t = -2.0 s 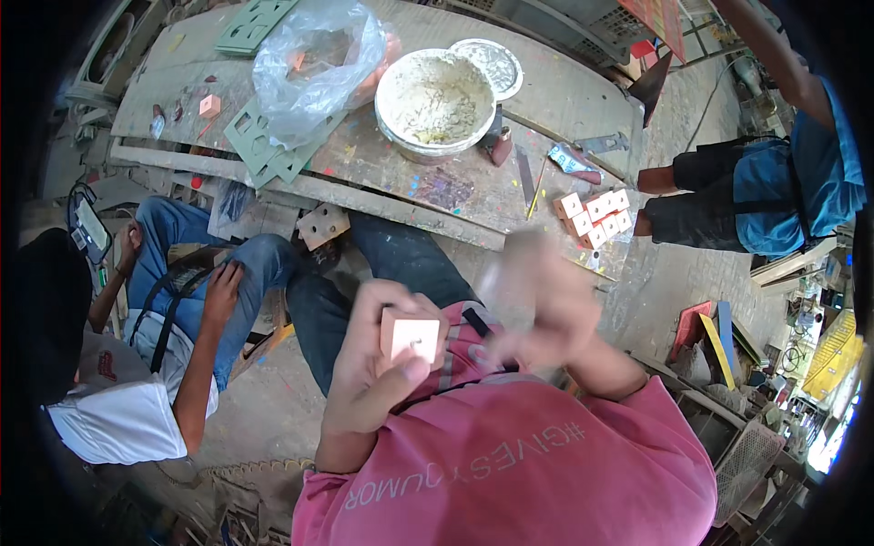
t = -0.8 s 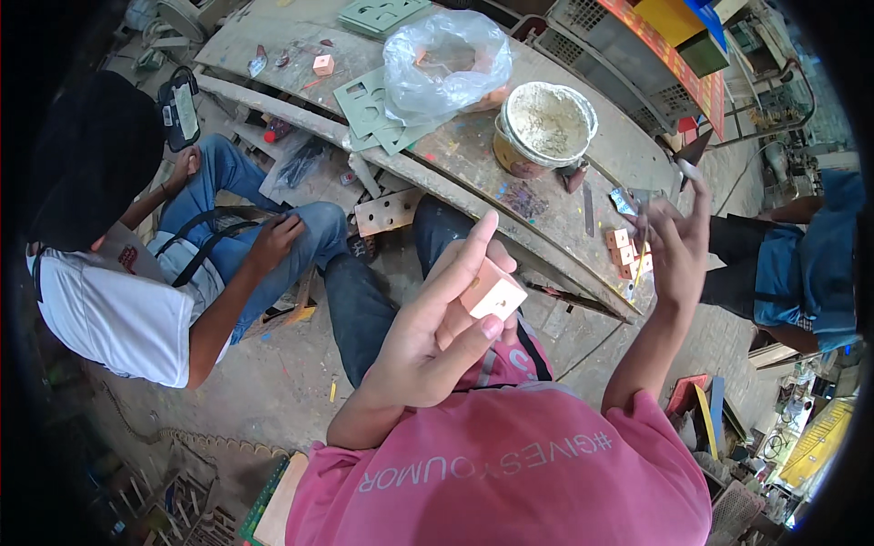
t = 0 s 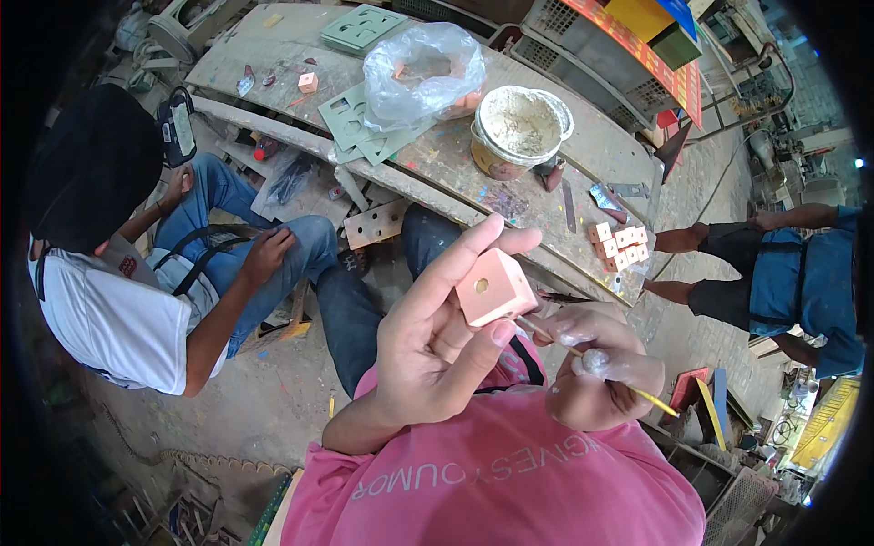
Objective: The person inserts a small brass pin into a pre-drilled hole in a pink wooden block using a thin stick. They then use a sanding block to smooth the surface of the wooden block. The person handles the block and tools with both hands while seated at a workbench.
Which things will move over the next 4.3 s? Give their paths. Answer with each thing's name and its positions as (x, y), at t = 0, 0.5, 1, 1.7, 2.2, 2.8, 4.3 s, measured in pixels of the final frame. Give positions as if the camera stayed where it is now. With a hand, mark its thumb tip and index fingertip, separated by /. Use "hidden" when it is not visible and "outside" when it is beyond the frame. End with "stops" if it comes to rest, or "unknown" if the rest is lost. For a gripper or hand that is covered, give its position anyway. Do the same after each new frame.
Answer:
pink wooden cube with drilled holes: (496, 288) (496, 288) (494, 287) (494, 287) (493, 292) (497, 288) (508, 310)
thin yellow stick: (604, 369) (597, 367) (593, 362) (588, 361) (590, 363) (592, 358) (594, 323)
left hand: (505, 322)/(487, 217) (512, 324)/(487, 224) (507, 318)/(484, 224) (502, 318)/(481, 226) (501, 322)/(479, 228) (501, 320)/(486, 227) (499, 318)/(506, 268)
right hand: (579, 362)/(593, 355) (571, 343)/(582, 348) (565, 347)/(578, 344) (564, 347)/(571, 349) (565, 348)/(574, 348) (569, 342)/(578, 343) (515, 348)/(528, 273)

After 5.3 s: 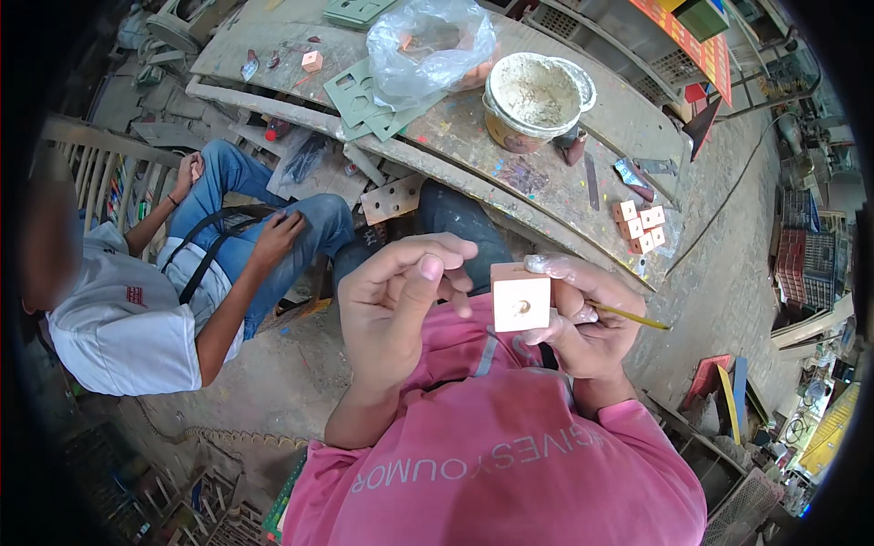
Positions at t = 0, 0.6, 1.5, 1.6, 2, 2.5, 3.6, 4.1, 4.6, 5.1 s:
pink wooden cube with drilled holes: (520, 298) (513, 287) (493, 271) (491, 275) (490, 275) (496, 279) (501, 289) (519, 296) stops
thin yellow stick: (612, 311) (605, 328) (593, 355) (593, 355) (587, 361) (600, 364) (607, 344) (598, 287) (597, 306) (596, 308)
left hand: (432, 265)/(452, 248) (505, 315)/(503, 237) (496, 322)/(460, 262) (496, 324)/(460, 267) (498, 327)/(459, 267) (491, 324)/(467, 275) (492, 320)/(475, 260) (497, 319)/(505, 254) stops
right hand: (519, 326)/(538, 259) (526, 322)/(536, 256) (530, 335)/(561, 316) (528, 336)/(561, 315) (533, 328)/(562, 329) (550, 338)/(556, 336) (550, 328)/(581, 323) (527, 341)/(548, 238) (517, 332)/(526, 268) (513, 330)/(527, 265)

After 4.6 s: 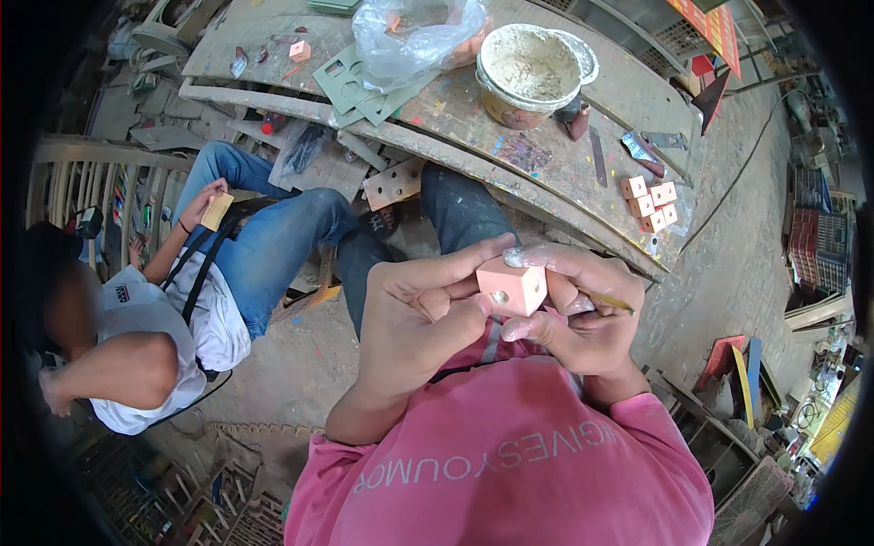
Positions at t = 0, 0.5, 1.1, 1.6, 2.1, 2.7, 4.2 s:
pink wooden cube with drilled holes: (512, 285) (512, 288) (516, 286) (488, 259) (486, 264) (482, 267) (506, 289)
thin yellow stick: (601, 298) (600, 299) (611, 271) (680, 321) (583, 365) (575, 363) (660, 335)
left hand: (485, 301)/(497, 240) (486, 306)/(500, 240) (499, 325)/(502, 239) (481, 311)/(463, 229) (485, 315)/(458, 239) (481, 316)/(451, 250) (491, 332)/(478, 259)
right hand: (513, 326)/(520, 256) (511, 323)/(522, 252) (517, 327)/(527, 243) (662, 330)/(601, 301) (542, 363)/(553, 335) (505, 373)/(555, 335) (616, 327)/(610, 311)

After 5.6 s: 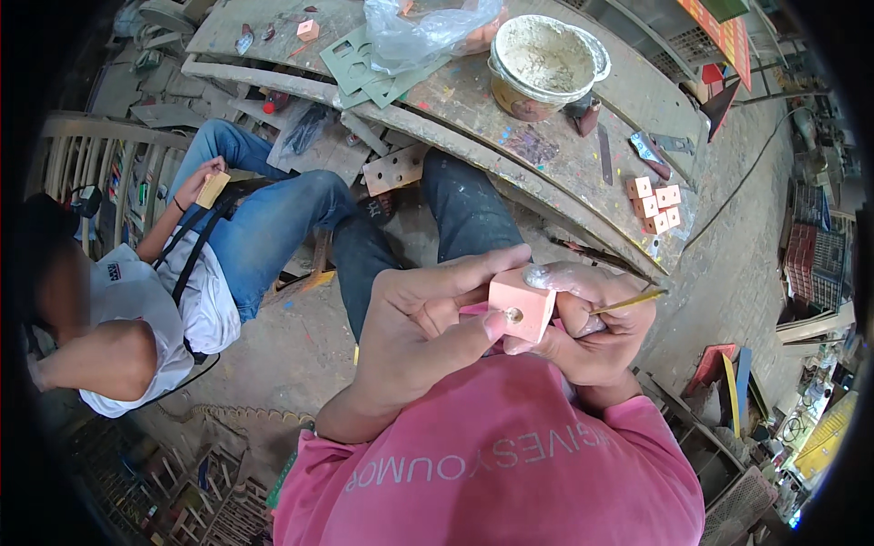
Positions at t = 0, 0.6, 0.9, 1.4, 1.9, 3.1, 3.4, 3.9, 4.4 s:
pink wooden cube with drilled holes: (522, 304) (516, 311) (522, 308) (514, 306) (517, 312) (512, 309) (507, 307) (491, 267) (477, 262)
thin yellow stick: (619, 304) (613, 310) (619, 290) (614, 283) (618, 289) (609, 294) (601, 298) (661, 299) (585, 358)
left hand: (497, 324)/(514, 246) (496, 328)/(508, 250) (490, 330)/(509, 247) (487, 326)/(501, 250) (483, 334)/(503, 252) (484, 332)/(500, 254) (492, 329)/(501, 252) (485, 310)/(468, 222) (479, 310)/(438, 225)
right hand: (519, 332)/(535, 266) (510, 338)/(525, 278) (521, 334)/(535, 266) (514, 333)/(525, 263) (521, 331)/(526, 267) (513, 331)/(516, 274) (510, 330)/(512, 272) (639, 287)/(596, 259) (515, 349)/(553, 322)

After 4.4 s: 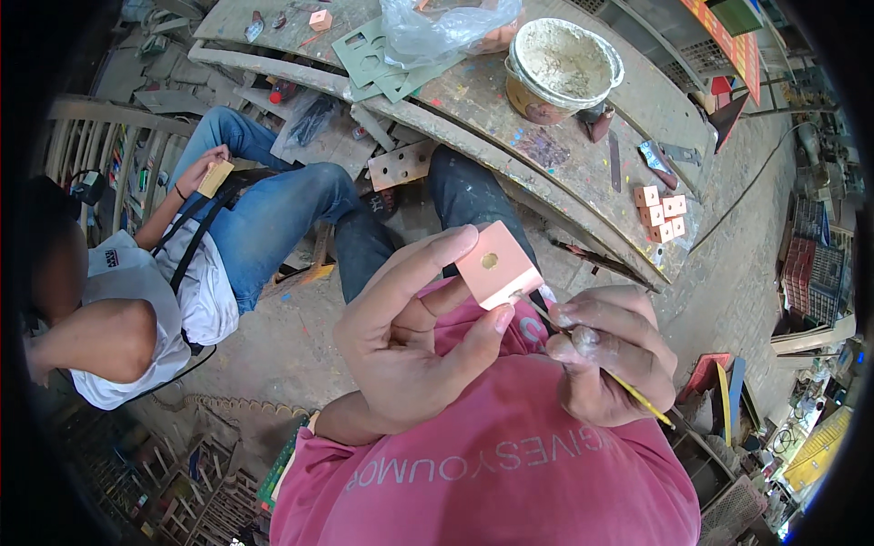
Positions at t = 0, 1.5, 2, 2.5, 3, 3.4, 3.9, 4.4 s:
pink wooden cube with drilled holes: (497, 266) (492, 275) (493, 275) (499, 266) (512, 290) (526, 294) (522, 303) (522, 306)
thin yellow stick: (601, 366) (581, 371) (584, 372) (590, 366) (720, 281) (617, 269) (612, 291) (612, 296)
left hand: (495, 314)/(461, 227) (495, 318)/(455, 247) (488, 313)/(457, 250) (492, 306)/(471, 243) (498, 317)/(492, 246) (503, 312)/(520, 251) (496, 317)/(514, 256) (495, 319)/(516, 258)
right hand: (531, 354)/(572, 330) (523, 357)/(577, 344) (534, 358)/(568, 341) (554, 350)/(567, 332) (694, 289)/(665, 282) (525, 335)/(544, 244) (524, 340)/(534, 264) (527, 345)/(531, 272)

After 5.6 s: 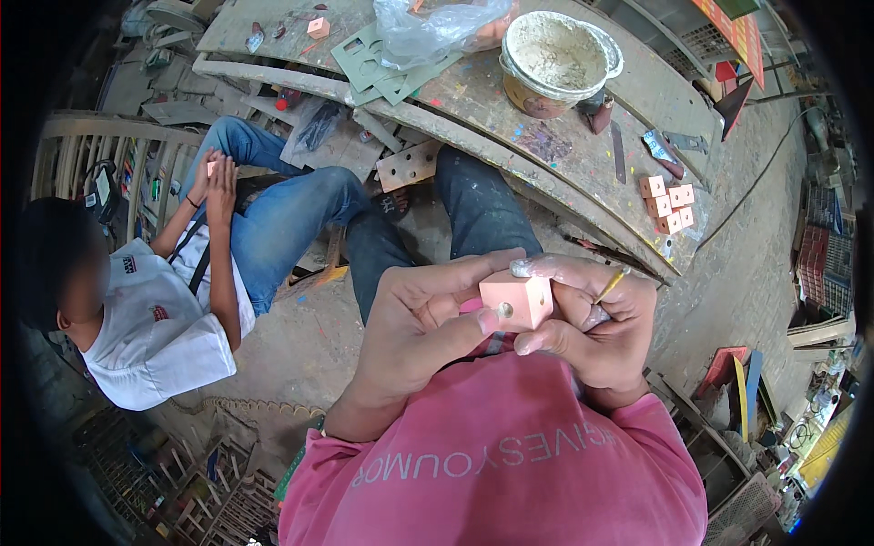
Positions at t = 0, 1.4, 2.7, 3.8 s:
pink wooden cube with drilled holes: (516, 300) (514, 300) (578, 251) (668, 137)
thin yellow stick: (609, 287) (609, 285) (635, 239) (685, 240)
left hand: (486, 320)/(513, 254) (484, 322)/(507, 251) (539, 236)/(545, 213) (667, 154)/(674, 118)
right hand: (523, 329)/(525, 261) (519, 330)/(521, 258) (567, 275)/(592, 224) (656, 239)/(669, 237)

